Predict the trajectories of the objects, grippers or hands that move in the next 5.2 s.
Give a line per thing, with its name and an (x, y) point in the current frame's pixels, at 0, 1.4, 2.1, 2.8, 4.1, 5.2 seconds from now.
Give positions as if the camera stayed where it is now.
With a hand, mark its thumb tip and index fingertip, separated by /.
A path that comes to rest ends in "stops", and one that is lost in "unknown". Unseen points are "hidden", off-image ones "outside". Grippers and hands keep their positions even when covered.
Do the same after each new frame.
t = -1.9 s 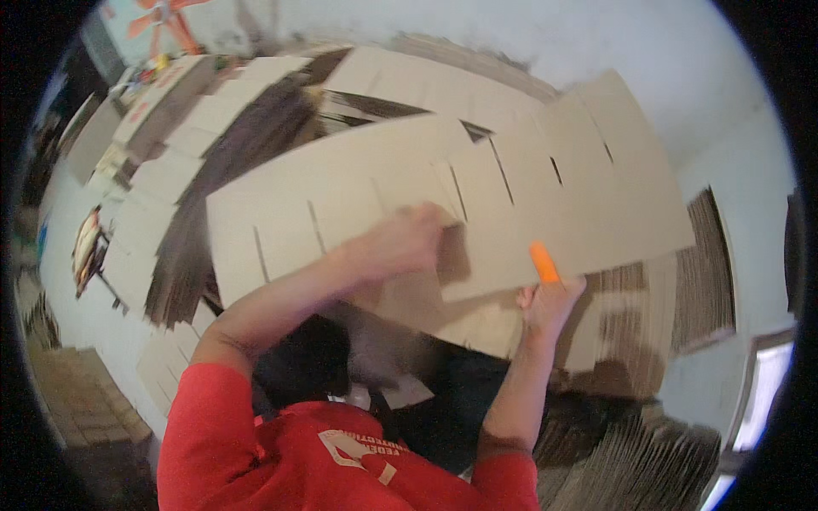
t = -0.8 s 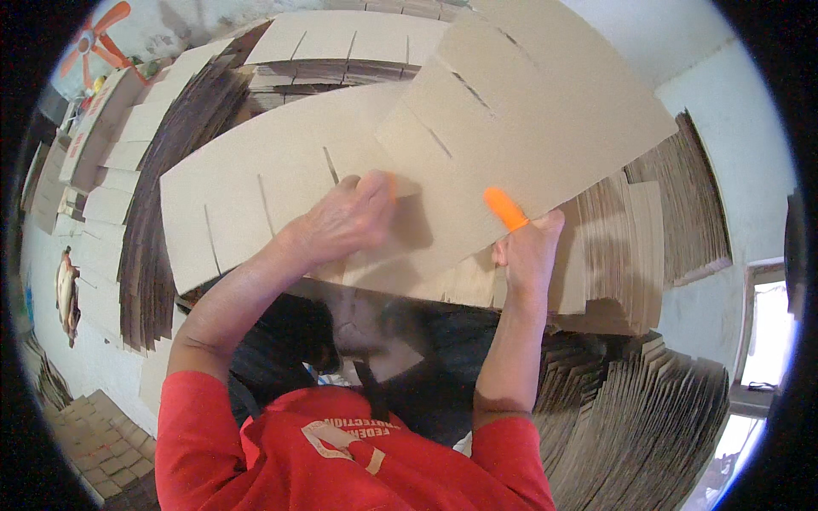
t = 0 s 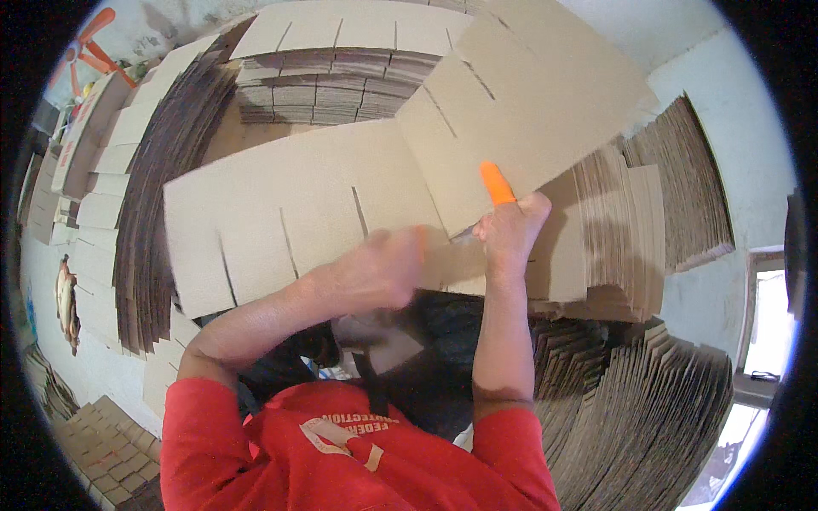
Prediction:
short slotted cardboard sheet: (518, 109) (559, 120) (537, 131) (524, 131) (505, 142) (507, 122)
long slotted cardboard strip: (300, 211) (367, 210) hidden hidden hidden hidden
long slotted cardboard strip: (345, 28) (340, 74) (348, 180) (376, 182) hidden hidden
long slotted cardboard strip: hidden (389, 22) (389, 22) (361, 33) (384, 178) (382, 204)
long slotted cardboard strip: hidden hidden hidden hidden (354, 35) (347, 92)
left hand: (400, 278)/(412, 249) (416, 106)/(420, 94) (456, 188)/(452, 132) (412, 52)/(428, 38) (416, 62)/(419, 44) (457, 124)/(459, 113)
right hand: (498, 186)/(496, 183) (516, 197)/(511, 188) (517, 200)/(507, 184) (505, 190)/(495, 185) (499, 193)/(497, 186) (497, 175)/(550, 149)

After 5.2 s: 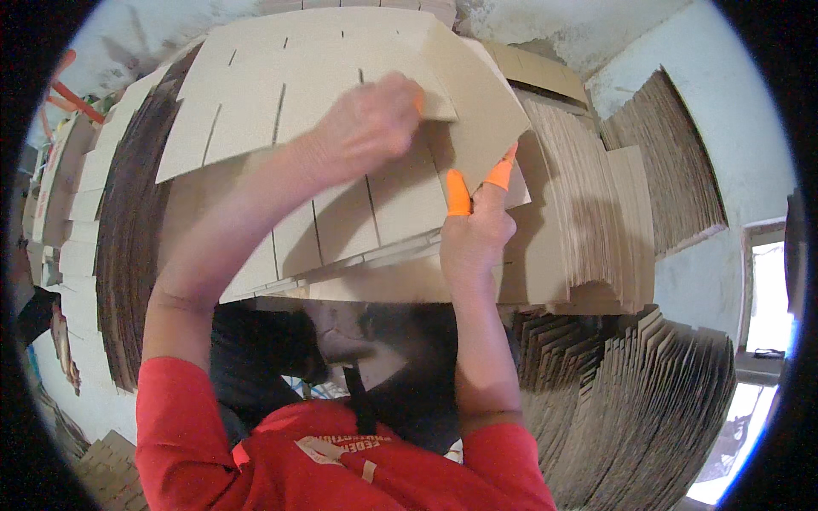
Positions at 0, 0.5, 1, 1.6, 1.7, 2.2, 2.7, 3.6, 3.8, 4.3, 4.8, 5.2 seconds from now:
short slotted cardboard sheet: (476, 115) (464, 183) (433, 179) (428, 169) (432, 167) (437, 168) (443, 167) hidden hidden hidden (448, 177) (434, 178)
long slotted cardboard strip: hidden (364, 290) (328, 269) (328, 263) (329, 263) (329, 270) (311, 277) (249, 284) (244, 283) (250, 280) (357, 279) (340, 279)
long slotted cardboard strip: hidden (363, 256) (321, 229) (312, 228) (314, 225) (307, 230) (290, 235) (268, 237) (265, 236) (270, 229) (272, 236) (290, 224)
long slotted cardboard strip: (339, 224) (341, 232) (295, 206) (296, 199) (300, 191) (287, 192) (270, 194) (261, 190) (258, 191) (260, 185) (268, 191) (261, 188)
long slotted cardboard strip: (294, 109) (337, 191) (296, 174) (285, 169) (287, 161) (267, 156) (248, 161) stops
short slotted cardboard sheet: hidden hidden (510, 214) (510, 214) (510, 214) (510, 214) (541, 209) (318, 308) (309, 294) (303, 264) (325, 247) (341, 224)
cardboard divider grid: hidden (367, 236) (334, 214) (332, 207) (333, 203) (309, 204) (293, 212) (285, 213) (281, 214) (291, 215) (321, 212) (318, 209)
left hand: (403, 131)/(403, 120) (292, 293)/(282, 228) (212, 281)/(181, 219) (141, 245)/(147, 220) (139, 228)/(148, 202) (143, 179)/(165, 159) (122, 220)/(122, 201) (336, 278)/(335, 263) (334, 274)/(334, 265) (336, 265)/(342, 256) (339, 279)/(333, 249) (302, 280)/(288, 254)
right hand: (455, 181)/(511, 145) (459, 175)/(460, 118) (400, 135)/(408, 106) (486, 268)/(473, 236) (485, 268)/(470, 234) (553, 240)/(582, 220) (594, 218)/(608, 219) (498, 202)/(506, 122) (459, 209)/(456, 130) (421, 236)/(390, 147) (510, 192)/(531, 176) (574, 210)/(584, 207)

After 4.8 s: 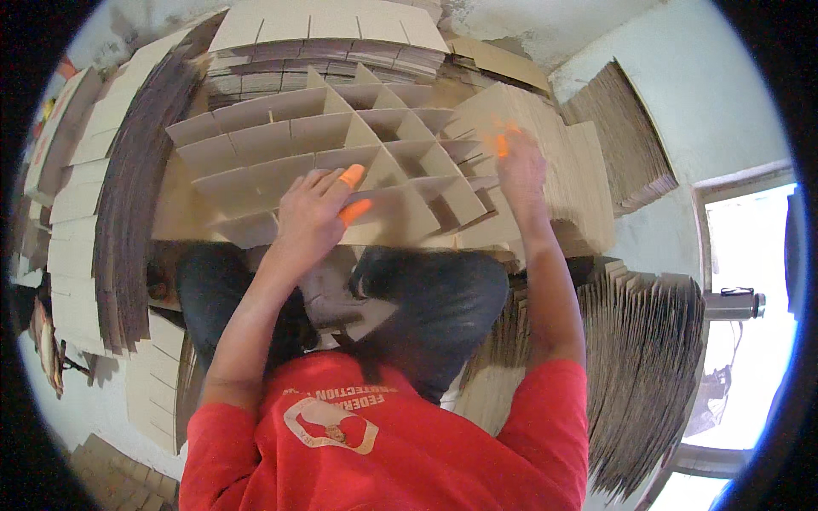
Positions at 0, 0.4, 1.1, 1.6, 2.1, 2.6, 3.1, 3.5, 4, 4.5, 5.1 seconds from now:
long slotted cardboard strip: (364, 215) (349, 216) (345, 214) (335, 217) (325, 216) (325, 217) (297, 222) (274, 226) (248, 231) stops
long slotted cardboard strip: (288, 176) (306, 167) (285, 172) (283, 171) (271, 174) (266, 173) (259, 179) (251, 185) (255, 182) (252, 181) (250, 188)
long slotted cardboard strip: (281, 142) (277, 138) (269, 141) (270, 140) (259, 140) (255, 140) (250, 143) (241, 150) (245, 146) (244, 144) (244, 154)
long slotted cardboard strip: (268, 111) (265, 109) (255, 111) (253, 113) (246, 113) (241, 112) (235, 115) (222, 118) (226, 117) (224, 116) (225, 126)
short slotted cardboard sheet: (492, 160) (492, 160) (454, 92) (473, 90) (377, 113) (364, 117) (350, 125) (331, 136) (324, 143) (314, 146) (301, 154)
short slotted cardboard sheet: hidden hidden (469, 226) (431, 246) stops
cardboard divider grid: (335, 156) (333, 154) (297, 158) (290, 161) (276, 163) (270, 162) (267, 165) (256, 167) (267, 168) stops
left hand: (359, 201)/(359, 171) (326, 202)/(319, 175) (320, 212)/(300, 180) (307, 214)/(291, 187) (299, 208)/(296, 205) (305, 209)/(301, 201) (297, 213)/(302, 208) (305, 213)/(306, 207) (309, 214)/(309, 204) (307, 208)/(306, 200) (316, 215)/(313, 191)
right hand: (490, 144)/(505, 133) (540, 170)/(548, 167) (548, 108)/(540, 103) (543, 96)/(552, 70) (439, 98)/(446, 43) (414, 97)/(422, 45) (404, 110)/(411, 57) (382, 118)/(384, 67) (365, 146)/(363, 92) (359, 163)/(331, 92) (340, 199)/(347, 169)

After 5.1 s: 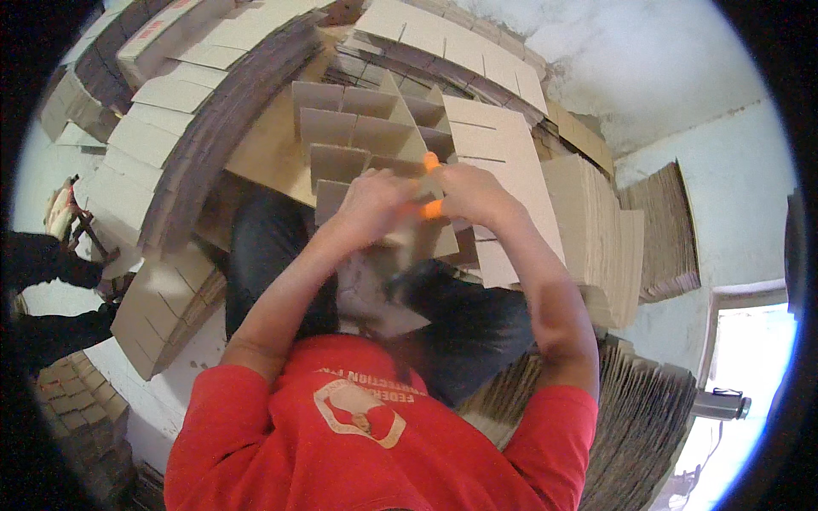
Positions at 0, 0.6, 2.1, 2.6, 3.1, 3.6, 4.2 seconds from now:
long slotted cardboard strip: (332, 201) (360, 216) (360, 216) (365, 216) (366, 218) (367, 222) hidden
long slotted cardboard strip: (358, 162) (358, 165) (358, 165) (342, 160) stops
long slotted cardboard strip: (358, 132) (352, 125) (352, 125) (336, 125) (333, 122) stops
long slotted cardboard strip: (348, 100) (345, 94) (345, 94) (329, 94) (327, 92) (324, 91) (318, 91)
short slotted cardboard sheet: (505, 179) (507, 186) (477, 119) (437, 117) (425, 126) (413, 122) (385, 140)
cardboard divider grid: (390, 153) (364, 159) (364, 159) (355, 161) (353, 161) (354, 158) (398, 159)
left hand: (410, 210)/(417, 189) (300, 247)/(271, 205) (274, 203)/(256, 176) (351, 203)/(353, 185) (355, 197)/(358, 187) (357, 198)/(359, 189) (362, 200)/(365, 191)
right hand: (435, 205)/(448, 183) (548, 229)/(557, 214) (536, 162)/(559, 122) (491, 134)/(509, 80) (468, 141)/(487, 94) (460, 139)/(475, 86) (415, 171)/(413, 112)

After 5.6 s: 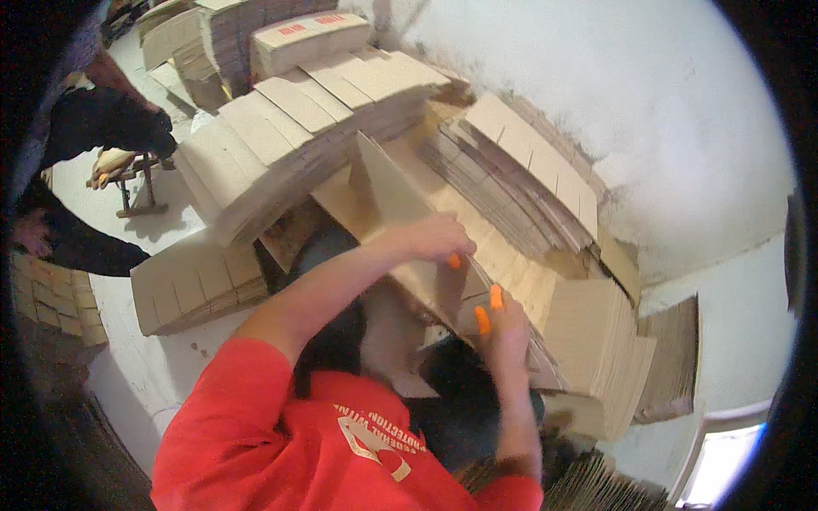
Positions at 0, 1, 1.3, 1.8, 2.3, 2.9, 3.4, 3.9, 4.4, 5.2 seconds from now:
cardboard divider grid: (435, 249) (303, 83) (338, 75) stops
short slotted cardboard sheet: (582, 332) (582, 332) (582, 332) (578, 343) (680, 266) (646, 259) (637, 261) (637, 260) (638, 263) (649, 272)
long slotted cardboard strip: (534, 160) (534, 160) (534, 160) (534, 160) (534, 160) (534, 160) (563, 172) (564, 173) (571, 170) (556, 204)
left hand: (453, 264)/(465, 256) (354, 122)/(353, 103) (382, 211)/(378, 182) (375, 312)/(370, 310) (422, 275)/(423, 263) (552, 208)/(567, 191) (556, 180)/(561, 180) (553, 202)/(554, 201) (565, 187)/(573, 182) (540, 248)/(551, 243)
right hand: (481, 314)/(494, 293) (538, 331)/(554, 323) (574, 350)/(598, 348) (606, 361)/(619, 356) (646, 338)/(654, 335) (595, 305)/(596, 308) (590, 297)/(591, 303) (586, 296)/(591, 300) (585, 299)/(588, 310) (585, 295)/(586, 296)

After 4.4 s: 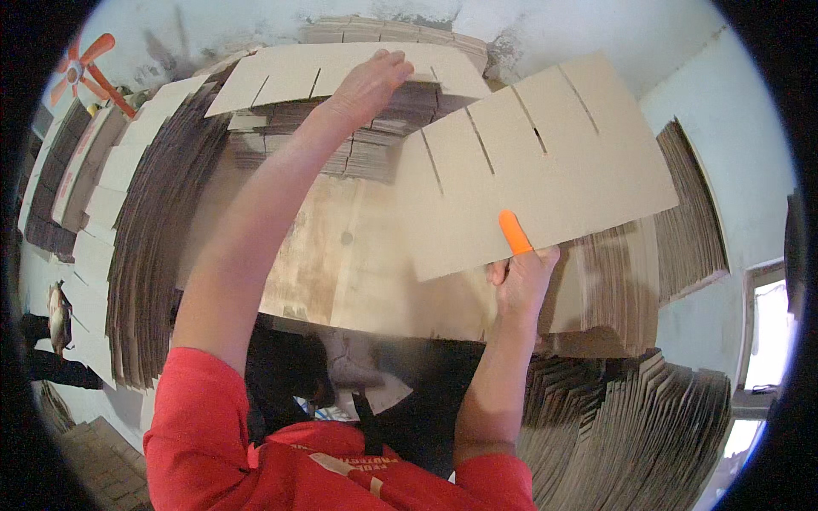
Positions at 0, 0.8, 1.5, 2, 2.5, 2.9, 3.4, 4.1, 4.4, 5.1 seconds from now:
short slotted cardboard sheet: (537, 166) (584, 177) (549, 172) (533, 157) (523, 160) (533, 159) (520, 147) (493, 153) (500, 156) (506, 157)
long slotted cardboard strip: (345, 73) (324, 151) (304, 194) (335, 260) (351, 238) (348, 240) (346, 258) hidden hidden hidden
long slotted cardboard strip: hidden (362, 84) (362, 84) (362, 84) (338, 85) (322, 121) (331, 144) (359, 237) (369, 233) (368, 239)
long slotted cardboard strip: hidden hidden hidden hidden hidden (364, 65) (364, 65) (364, 65) (354, 83) (330, 116)
left hand: (401, 83)/(408, 69) (404, 188)/(416, 172) (380, 243)/(389, 223) (424, 218)/(425, 155) (377, 104)/(393, 93) (385, 134)/(401, 114) (398, 187)/(398, 178) (396, 106)/(398, 83) (396, 109)/(397, 104) (391, 118)/(394, 107)
right hand: (508, 220)/(524, 228) (505, 216)/(510, 214) (509, 234)/(509, 223) (477, 239)/(480, 226) (470, 236)/(481, 234) (470, 229)/(489, 230) (470, 227)/(473, 237) (469, 248)/(466, 228) (471, 251)/(470, 239) (478, 249)/(470, 234)

